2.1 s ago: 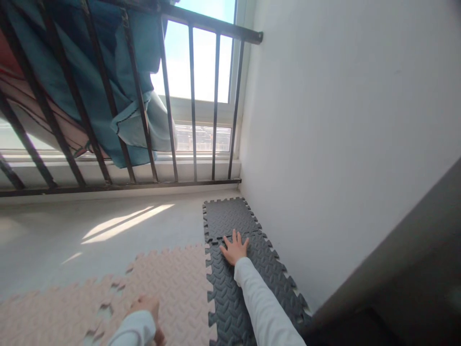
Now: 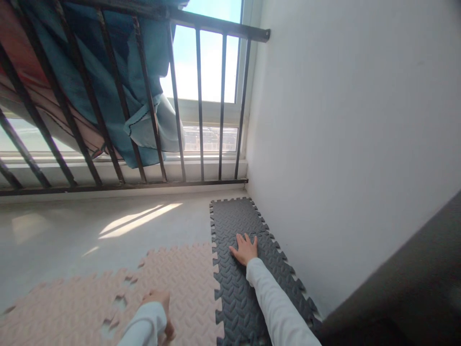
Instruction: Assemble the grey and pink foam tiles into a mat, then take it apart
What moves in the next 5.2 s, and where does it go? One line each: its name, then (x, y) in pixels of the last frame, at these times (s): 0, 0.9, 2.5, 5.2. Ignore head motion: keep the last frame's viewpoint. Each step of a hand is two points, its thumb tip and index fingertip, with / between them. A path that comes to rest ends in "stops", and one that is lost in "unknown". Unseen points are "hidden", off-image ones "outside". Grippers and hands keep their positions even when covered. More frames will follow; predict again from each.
left hand: outside/(165, 311) (167, 335)/(165, 307) (167, 330)/(162, 314) (167, 329)/(162, 314)
right hand: (232, 244)/(237, 234) (247, 252)/(252, 233) outside outside

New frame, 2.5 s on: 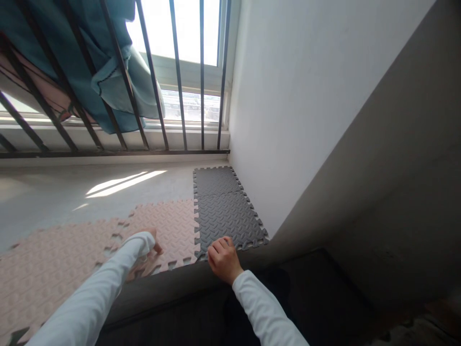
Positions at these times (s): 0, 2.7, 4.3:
right hand: (208, 254)/(209, 255) (209, 254)/(206, 254) (200, 259)/(200, 242)

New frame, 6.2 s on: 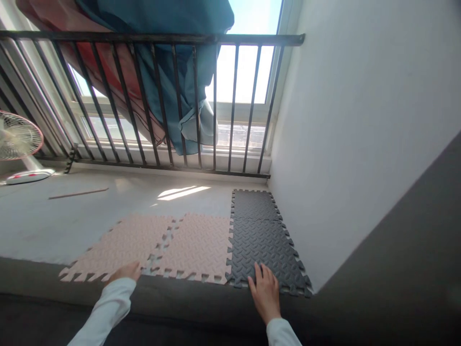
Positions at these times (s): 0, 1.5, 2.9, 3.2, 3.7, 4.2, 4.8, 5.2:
pink foam tile: (124, 244) hidden (213, 201) stops
right hand: (253, 276)/(255, 264) (253, 265)/(264, 258) (254, 268)/(263, 259) (253, 265)/(263, 257) (254, 266)/(263, 257) stops

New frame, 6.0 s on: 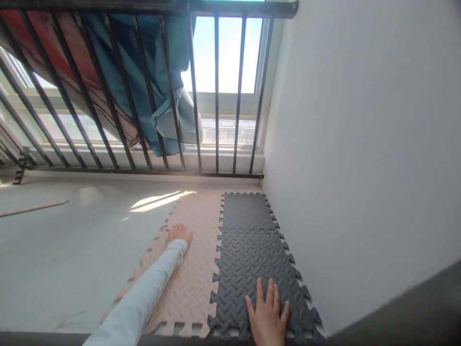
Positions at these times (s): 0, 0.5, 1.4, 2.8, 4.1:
left hand: (191, 232)/(184, 226) (177, 230)/(173, 223) (189, 258)/(183, 234) (185, 261)/(181, 236) (189, 257)/(182, 235)
right hand: (249, 297)/(259, 280) (249, 297)/(259, 280) (223, 226)/(226, 216) (222, 190)/(230, 181) (212, 240)/(218, 228)

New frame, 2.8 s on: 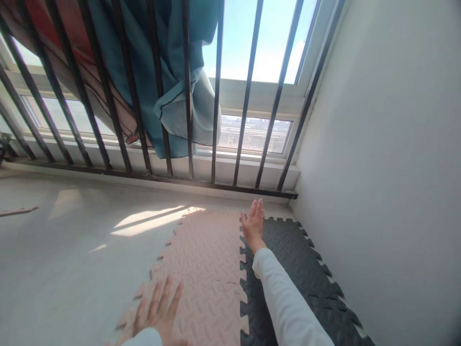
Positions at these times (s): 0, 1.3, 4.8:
left hand: outside/(179, 288) (188, 337)/(180, 282) outside
right hand: (242, 214)/(254, 202) (229, 308)/(236, 279) unknown

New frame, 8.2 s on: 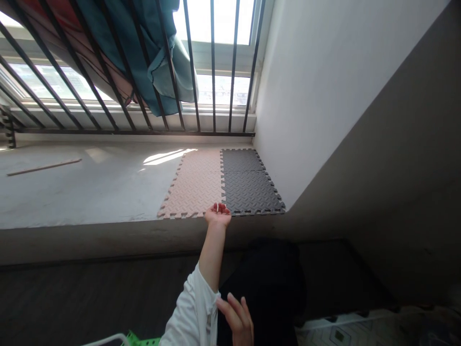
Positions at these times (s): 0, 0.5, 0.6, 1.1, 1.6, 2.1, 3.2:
left hand: (215, 206)/(215, 204) (215, 197)/(216, 193) (217, 198)/(218, 195) (227, 208)/(229, 206) (216, 220)/(217, 216) (214, 217)/(215, 216) (208, 195)/(209, 193)

